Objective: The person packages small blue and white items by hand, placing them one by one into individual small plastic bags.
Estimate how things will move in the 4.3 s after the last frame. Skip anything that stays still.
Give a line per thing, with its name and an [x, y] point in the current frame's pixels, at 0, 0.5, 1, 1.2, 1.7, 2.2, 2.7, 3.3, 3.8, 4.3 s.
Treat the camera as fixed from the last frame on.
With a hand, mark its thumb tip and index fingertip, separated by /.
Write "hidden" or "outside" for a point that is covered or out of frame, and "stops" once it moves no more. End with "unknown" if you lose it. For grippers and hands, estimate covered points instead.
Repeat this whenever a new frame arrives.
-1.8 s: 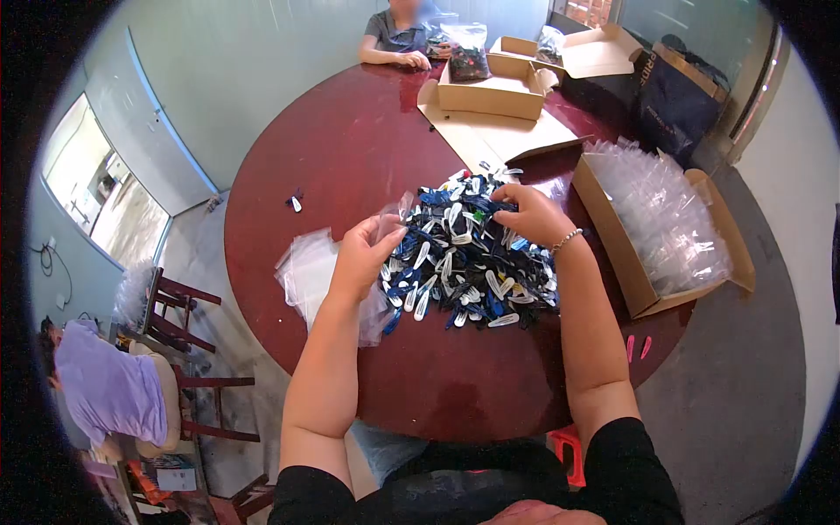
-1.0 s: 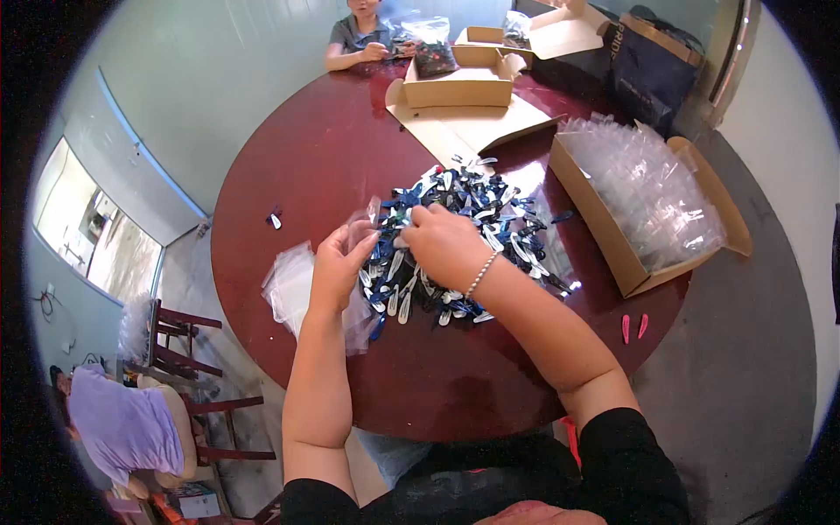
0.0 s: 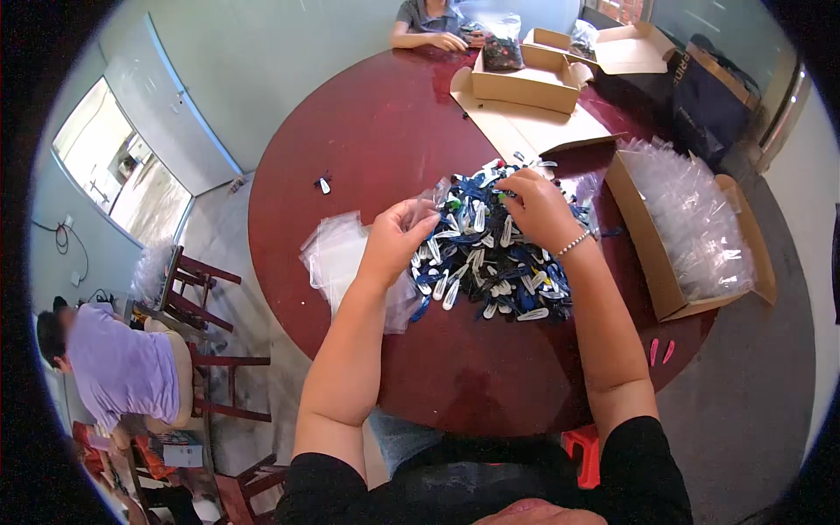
small clear zip bag: [428, 206] [419, 199] [424, 207] [430, 214] [425, 201] [407, 191] [423, 191] [407, 203] [400, 190] [407, 198]
left hand: [437, 219]/[434, 207] [424, 213]/[414, 196] [430, 221]/[414, 195] [439, 228]/[424, 199] [432, 216]/[418, 198] [413, 204]/[401, 190] [411, 203]/[400, 190] [420, 213]/[405, 190] [405, 202]/[395, 190] [411, 208]/[397, 193]
right hand: [506, 199]/[501, 190] [448, 209]/[454, 197] [452, 200]/[455, 188] [456, 208]/[452, 195] [520, 165]/[518, 160] [506, 165]/[506, 162] [453, 182]/[451, 175] [418, 197]/[413, 187] [443, 203]/[437, 196] [433, 190]/[431, 178]

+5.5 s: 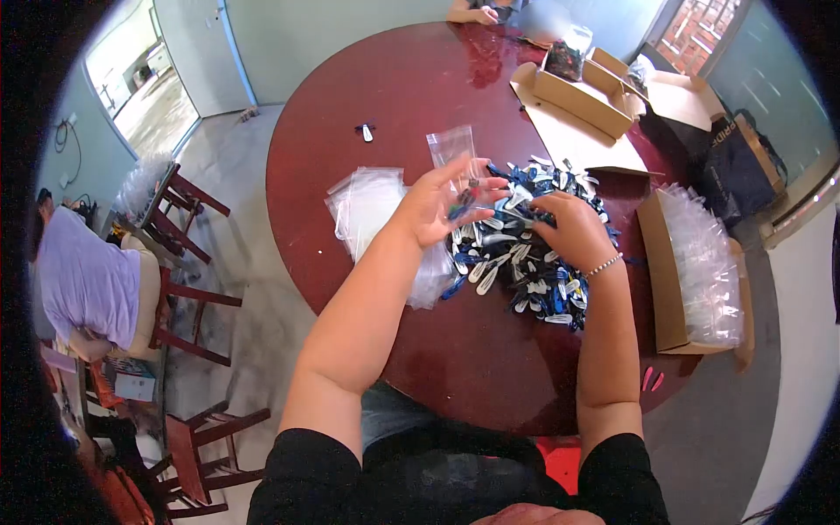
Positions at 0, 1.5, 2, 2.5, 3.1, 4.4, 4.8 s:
small clear zip bag: [455, 168] [680, 273] [702, 329] [690, 322] [689, 318] [702, 328] [702, 328]
left hand: [465, 154]/[488, 165] [508, 200]/[515, 198] [514, 212]/[519, 210] [603, 384]/[613, 367] outside outside/[651, 517] outside
right hand: [537, 224]/[537, 208] [692, 274]/[688, 267] [709, 332]/[708, 328] [689, 331]/[693, 326] [698, 329]/[699, 326] [708, 337]/[729, 328] [698, 355]/[720, 342]

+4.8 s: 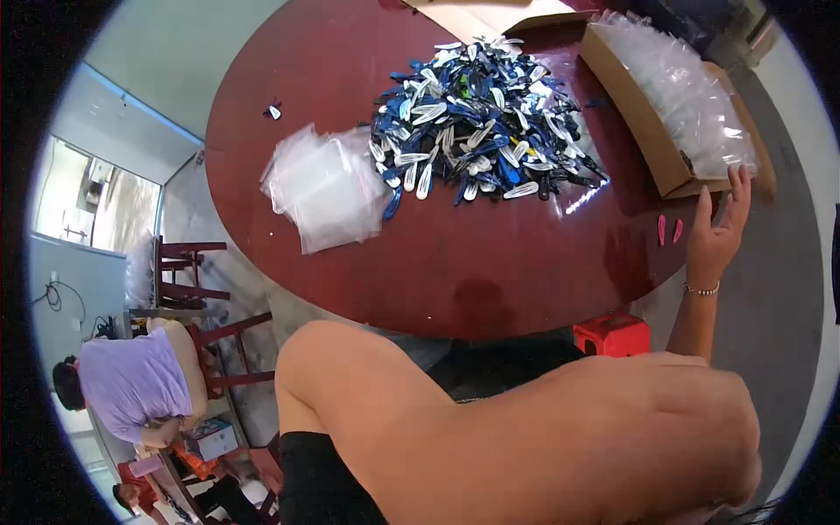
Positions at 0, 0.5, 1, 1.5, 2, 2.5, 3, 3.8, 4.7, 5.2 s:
pile of blue and white hair clips: [475, 125] [475, 125] [475, 125] [475, 125] [482, 114] [474, 111] [474, 112] [463, 108] [471, 115] [454, 118]
left hand: [667, 517]/[670, 505] [724, 521]/[733, 506] unknown
right hand: [709, 188]/[731, 165] [691, 209]/[712, 181] [659, 221]/[670, 191] [560, 208]/[583, 149] [523, 148]/[525, 99] [463, 85]/[462, 51] [545, 60]/[553, 55] [462, 90]/[458, 65] [515, 78]/[534, 62] [461, 88]/[468, 79]

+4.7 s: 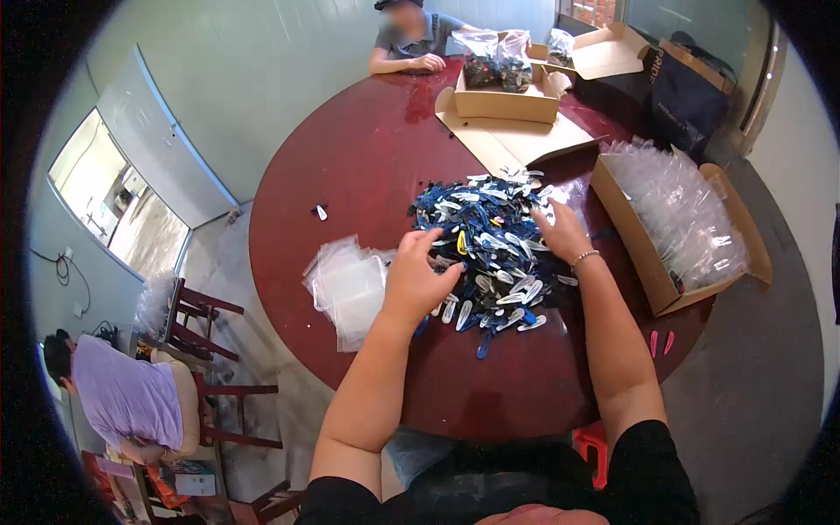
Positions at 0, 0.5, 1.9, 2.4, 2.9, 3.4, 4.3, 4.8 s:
left hand: [458, 269]/[438, 230] [474, 272]/[461, 226] [378, 219]/[388, 239] [372, 212]/[385, 227] [435, 246]/[441, 244] [454, 277]/[459, 274] [450, 261]/[455, 255] [446, 263]/[452, 240]
right hand: [533, 214]/[550, 197] [487, 227]/[493, 217] [421, 282]/[415, 272] [417, 299]/[422, 295] [447, 258]/[444, 246] [458, 249]/[445, 226] [442, 251]/[443, 248] [440, 274]/[433, 272]

